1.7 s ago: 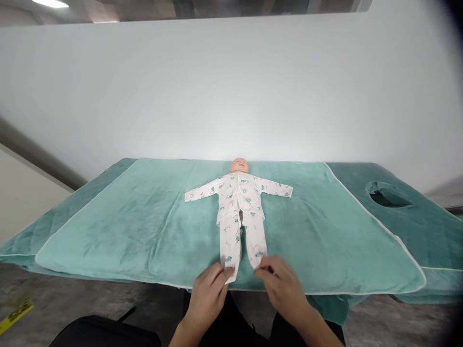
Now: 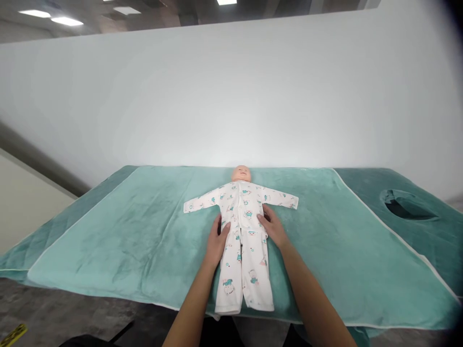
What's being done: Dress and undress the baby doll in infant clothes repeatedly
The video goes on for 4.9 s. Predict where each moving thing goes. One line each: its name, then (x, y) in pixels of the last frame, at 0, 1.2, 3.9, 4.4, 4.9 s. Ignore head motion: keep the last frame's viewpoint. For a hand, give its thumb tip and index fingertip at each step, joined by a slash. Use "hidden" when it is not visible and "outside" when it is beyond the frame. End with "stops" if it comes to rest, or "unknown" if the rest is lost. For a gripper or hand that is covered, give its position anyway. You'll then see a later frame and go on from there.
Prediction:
white baby pants with teal print: (244, 267) (249, 260) stops
cream baby garment with pale green print: hidden hidden (210, 301) (358, 236) (336, 237)
right hand: (259, 215)/(260, 205) (268, 212)/(266, 202) outside/(241, 282) (346, 253)/(360, 235) (309, 222)/(311, 214)

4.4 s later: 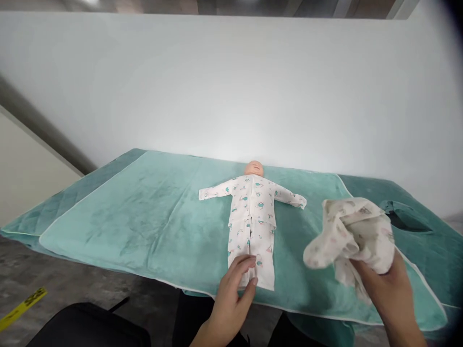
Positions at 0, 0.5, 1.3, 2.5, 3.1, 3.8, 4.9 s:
cream baby garment with pale green print: (354, 239) (337, 238) (342, 241) stops
left hand: (252, 279)/(259, 264) (236, 206)/(241, 203) (246, 178)/(253, 175) (244, 179)/(251, 175) (244, 178)/(252, 175) (247, 181)/(252, 180) (248, 186)/(253, 184)
right hand: (343, 252)/(359, 237) (313, 219)/(315, 212) (257, 175)/(258, 182) (253, 177)/(252, 179) (251, 177)/(251, 180) (253, 179)/(257, 182) (255, 184)/(256, 187)

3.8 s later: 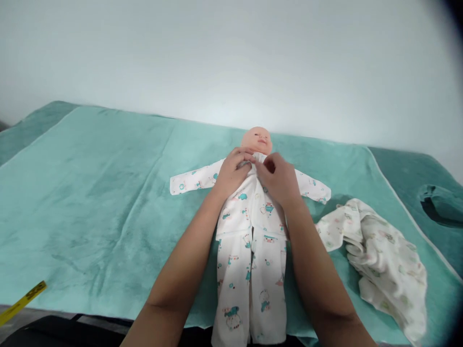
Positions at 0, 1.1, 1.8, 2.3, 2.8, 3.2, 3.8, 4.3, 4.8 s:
left hand: (248, 167)/(257, 167) (250, 177)/(260, 173) (254, 197)/(261, 189) (251, 194)/(260, 194) (257, 196)/(262, 194) (262, 196)/(263, 195) (262, 189)/(260, 188) (260, 188)/(260, 190) (260, 184)/(261, 186)
right hand: (260, 166)/(266, 171) (263, 175)/(263, 180) (250, 206)/(266, 208) (262, 200)/(273, 210) (265, 194)/(268, 198) (267, 191)/(268, 195) (266, 189)/(266, 194) (265, 188)/(264, 190) (265, 184)/(263, 186)

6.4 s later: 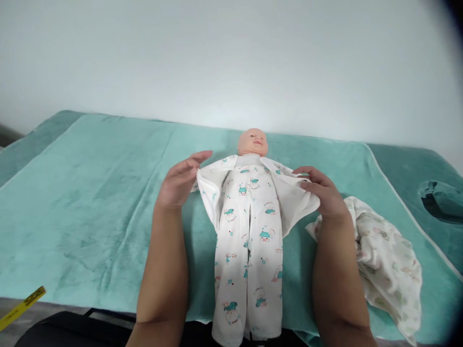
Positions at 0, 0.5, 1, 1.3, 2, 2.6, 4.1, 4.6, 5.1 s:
baby doll: (250, 187) (250, 187) (250, 187) (252, 189) (268, 187) (254, 190) (239, 189) (239, 190) (245, 196)
white baby shirt with teal print: (286, 195) (224, 192) (210, 196) (209, 203) (220, 203) (207, 203) (288, 197) (290, 209) (302, 224)
white baby pants with teal print: (249, 251) (249, 251) (249, 251) (249, 251) (249, 251) (249, 251) (249, 251) (249, 251) (245, 262)
left hand: (199, 167)/(199, 172) (229, 170)/(229, 159) (207, 165)/(209, 165) (206, 166)/(208, 167) (198, 180)/(205, 168) (195, 186)/(195, 176) (271, 171)/(271, 166) (281, 183)/(278, 175) (237, 215)/(234, 175)
right hand: (298, 184)/(294, 176) (274, 176)/(270, 165) (276, 171)/(271, 162) (217, 177)/(214, 174) (239, 160)/(233, 152) (262, 172)/(258, 159) (328, 185)/(324, 188) (331, 183)/(321, 185) (305, 194)/(302, 186)

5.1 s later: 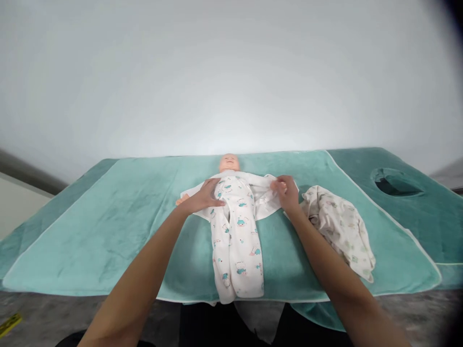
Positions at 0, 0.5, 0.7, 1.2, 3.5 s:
white baby pants with teal print: (236, 238) (236, 247) (236, 250) (236, 253) (160, 263)
left hand: (226, 203)/(223, 179) (224, 210)/(218, 207) (222, 233)/(219, 212) (225, 231)/(217, 225) (177, 164)/(167, 142)
right hand: (270, 184)/(270, 181) (238, 196)/(246, 199) (246, 217)/(248, 207) (247, 224)/(251, 223) (169, 198)/(202, 188)

